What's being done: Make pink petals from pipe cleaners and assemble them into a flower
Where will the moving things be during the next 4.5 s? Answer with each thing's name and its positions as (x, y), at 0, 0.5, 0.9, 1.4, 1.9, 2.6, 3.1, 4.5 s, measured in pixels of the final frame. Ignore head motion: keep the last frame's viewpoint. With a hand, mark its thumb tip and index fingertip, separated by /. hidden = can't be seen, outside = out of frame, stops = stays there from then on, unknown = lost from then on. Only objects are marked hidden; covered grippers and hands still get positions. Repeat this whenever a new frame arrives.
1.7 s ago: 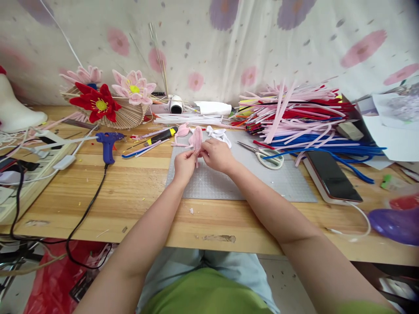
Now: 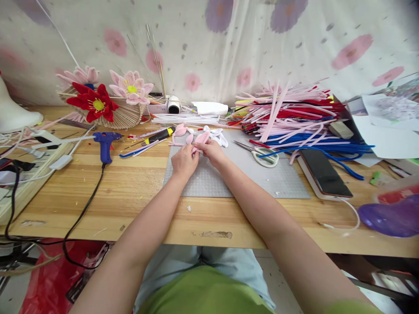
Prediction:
pink pipe cleaner petal: (201, 140) (199, 143) (199, 142) (202, 139) (203, 138) (198, 142) (201, 140) (196, 150)
left hand: (196, 151)/(194, 151) (197, 154)/(199, 159) (195, 153)/(198, 155) (195, 147)/(187, 146) (193, 146)/(194, 144) (198, 156)/(199, 157) (196, 152)/(194, 153) (198, 151)/(197, 158)

